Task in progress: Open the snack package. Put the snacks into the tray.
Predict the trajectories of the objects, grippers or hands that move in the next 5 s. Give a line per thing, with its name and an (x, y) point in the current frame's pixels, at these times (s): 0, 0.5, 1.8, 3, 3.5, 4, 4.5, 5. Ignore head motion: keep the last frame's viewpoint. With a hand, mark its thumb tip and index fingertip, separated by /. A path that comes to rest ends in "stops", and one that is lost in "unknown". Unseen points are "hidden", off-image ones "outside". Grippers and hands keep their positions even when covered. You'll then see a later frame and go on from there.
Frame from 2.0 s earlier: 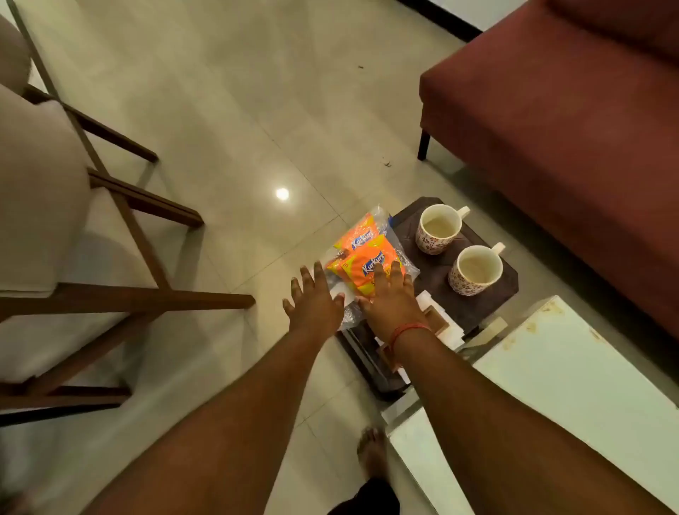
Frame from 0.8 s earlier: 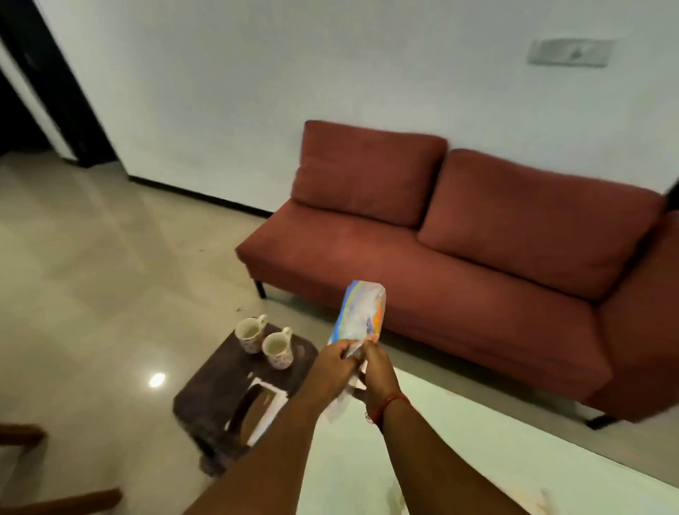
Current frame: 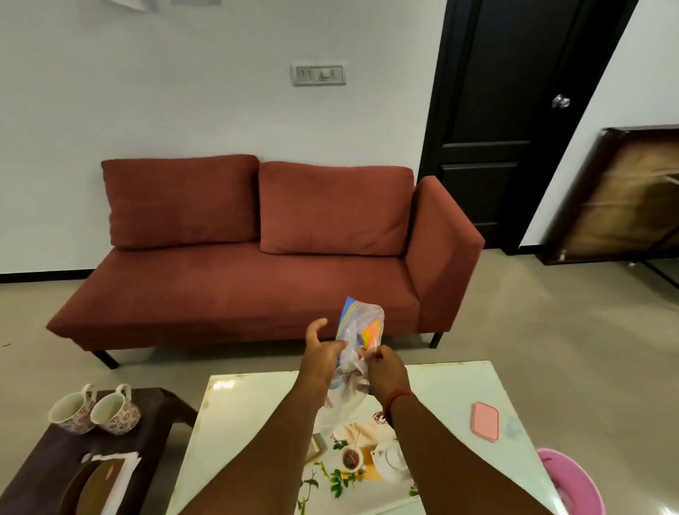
clear zip bag with blue seal: (355, 350) (330, 363) (352, 352) (363, 356) (398, 357) (326, 373) (274, 402) (280, 425)
orange Kurkure snack packet: hidden hidden hidden hidden hidden (340, 343) (354, 423) (336, 456)
left hand: (344, 344)/(332, 326) (322, 358)/(326, 368) (342, 330)/(348, 333) (332, 317)/(337, 323) (357, 326)/(363, 332) (291, 347)/(294, 356) (236, 388)/(237, 398) (242, 405)/(242, 412)
right hand: (372, 362)/(363, 361) (353, 375)/(338, 369) (355, 342)/(347, 348) (399, 325)/(394, 321) (384, 370)/(379, 368) (354, 336)/(353, 342) (368, 421)/(360, 424) (347, 460)/(349, 462)

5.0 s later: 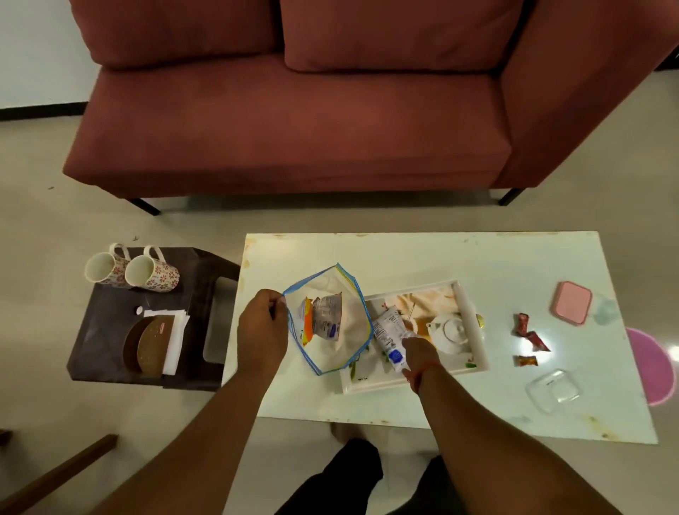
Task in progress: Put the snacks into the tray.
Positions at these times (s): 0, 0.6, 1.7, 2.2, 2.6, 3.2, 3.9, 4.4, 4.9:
clear zip bag with blue seal: (329, 321) (490, 317) (297, 334) (322, 347) (400, 326) (509, 322) (326, 319) (255, 325) (292, 331)
orange Kurkure snack packet: (392, 338) (438, 376) hidden hidden hidden hidden hidden hidden hidden
orange Kurkure snack packet: hidden hidden (388, 331) (382, 343) (382, 346) stops
orange Kurkure snack packet: hidden hidden (282, 350) (314, 342) (394, 334) (485, 306) (327, 307) (373, 293) (373, 325)
left hand: (281, 297)/(281, 305) (422, 276)/(431, 283) (246, 321)/(250, 334) (273, 329)/(278, 333) (356, 301)/(359, 308) (437, 278)/(440, 287) (281, 296)/(286, 303) (214, 312)/(217, 322) (249, 314)/(252, 320)
right hand: (406, 349)/(407, 347) (430, 320)/(418, 297) (406, 321)/(394, 319) (399, 331)/(382, 318) (403, 332)/(391, 326) (457, 306)/(458, 303) (359, 290)/(348, 287) (392, 300)/(383, 290) (393, 330)/(389, 323)

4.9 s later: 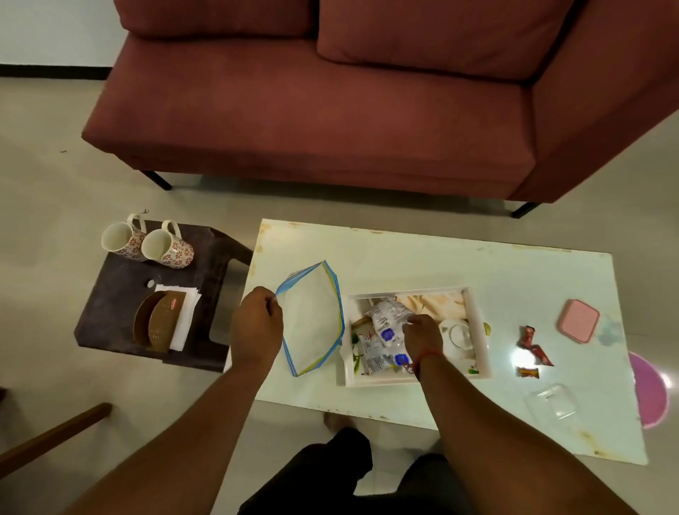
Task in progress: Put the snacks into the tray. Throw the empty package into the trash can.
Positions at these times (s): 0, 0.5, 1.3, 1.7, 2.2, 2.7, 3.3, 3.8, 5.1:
clear zip bag with blue seal: (312, 319) (447, 306) (618, 252) (567, 261) (627, 259) (629, 221) (661, 135) outside outside
left hand: (271, 298)/(273, 304) (409, 279)/(413, 286) (587, 240)/(670, 218) (588, 122)/(540, 62) outside outside/(528, 16) (527, 33)/(536, 53) (604, 8)/outside (667, 15)/outside
right hand: (408, 328)/(404, 320) (472, 305)/(471, 295) (618, 222)/(612, 221) outside/(672, 174) outside outside outside outside outside

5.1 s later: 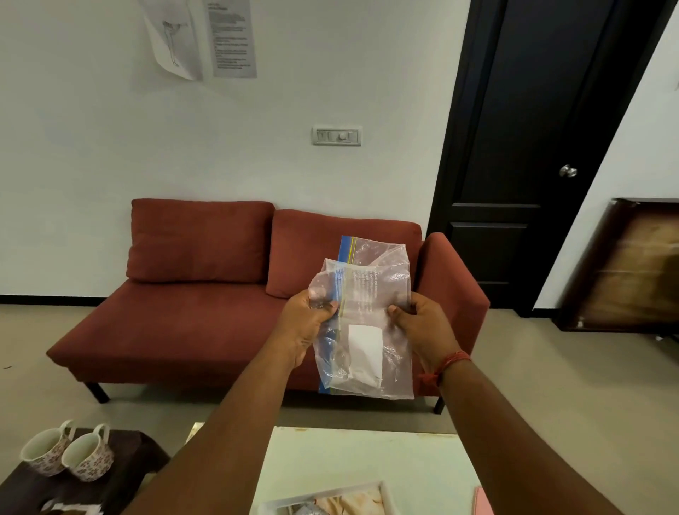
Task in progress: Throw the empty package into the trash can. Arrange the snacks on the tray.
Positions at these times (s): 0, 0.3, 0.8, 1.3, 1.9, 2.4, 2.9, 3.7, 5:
clear zip bag with blue seal: (364, 321) (365, 316) (362, 334) (386, 366) (448, 396) (548, 485) outside outside outside
left hand: (338, 307)/(338, 299) (346, 308)/(348, 292) (327, 312)/(340, 309) (365, 352)/(372, 341) (457, 392)/(450, 367) outside/(558, 456) outside/(581, 498) outside outside/(304, 511)
right hand: (391, 309)/(385, 304) (393, 317)/(381, 299) (394, 291)/(374, 310) (413, 364)/(391, 332) (457, 407)/(463, 362) (569, 466)/(561, 461) outside outside outside/(372, 509)

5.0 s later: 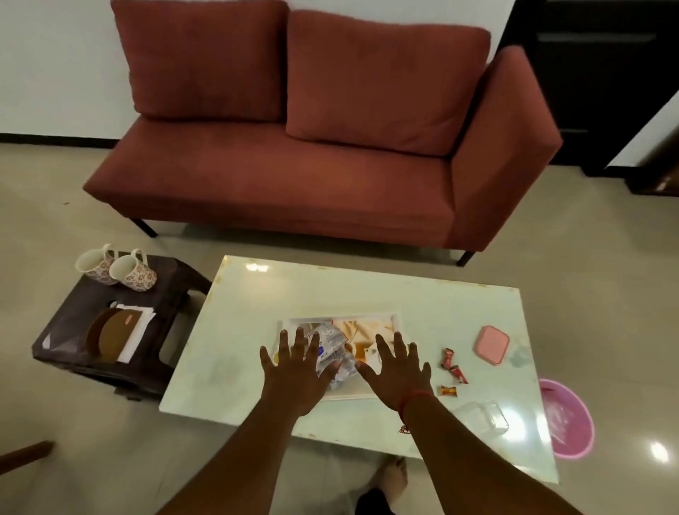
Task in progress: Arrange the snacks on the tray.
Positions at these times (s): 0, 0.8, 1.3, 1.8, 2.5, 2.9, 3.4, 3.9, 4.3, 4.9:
orange Kurkure snack packet: hidden hidden (312, 364) (312, 364) (312, 364) (317, 365) (329, 366) (388, 369) (401, 370) (406, 370)
orange Kurkure snack packet: (331, 345) (322, 339) (384, 321) (396, 331) stops
left hand: (335, 362)/(313, 330) (316, 343)/(305, 323) (366, 340)/(365, 325) (385, 350)/(379, 326) (362, 340)/(360, 317) (300, 362)/(303, 349) (307, 349)/(314, 361) (362, 363)/(363, 365) (378, 372)/(375, 365) (344, 351)/(347, 343)
right hand: (358, 361)/(379, 334) (337, 347)/(330, 340) (397, 319)/(398, 321) (413, 328)/(412, 327) (399, 344)/(404, 337) (327, 356)/(331, 353) (347, 363)/(337, 360) (412, 367)/(417, 351) (423, 364)/(428, 353) (384, 363)/(387, 355)

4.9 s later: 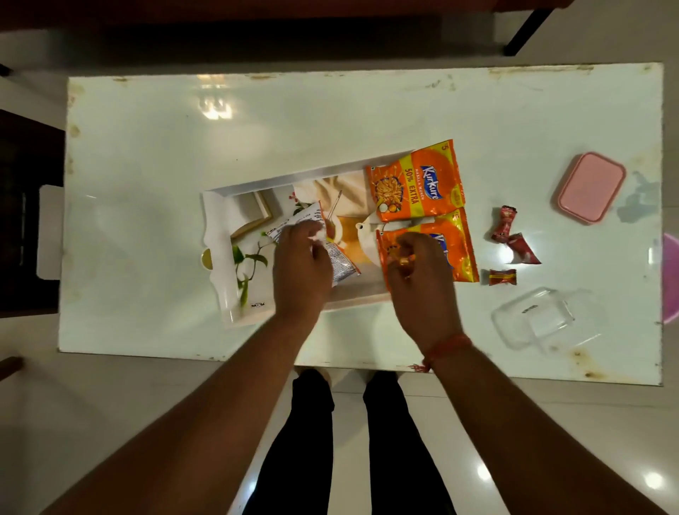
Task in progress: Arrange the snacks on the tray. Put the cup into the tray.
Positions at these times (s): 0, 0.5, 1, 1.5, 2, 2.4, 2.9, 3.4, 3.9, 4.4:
orange Kurkure snack packet: (318, 250) (312, 244) (325, 235) (364, 224) (379, 221) stops
left hand: (316, 242)/(320, 224) (269, 209)/(278, 218) (285, 241)/(293, 235) (324, 239)/(333, 231) (344, 231)/(342, 219) (284, 239)/(267, 211) (180, 256)/(156, 216) (49, 224)/(26, 178) outside outside
right hand: (394, 257)/(398, 240) (333, 255)/(324, 249) (361, 249)/(344, 235) (402, 224)/(396, 222) (408, 230)/(413, 218) (305, 243)/(321, 204) (217, 250)/(236, 197) (74, 228)/(98, 169) outside outside

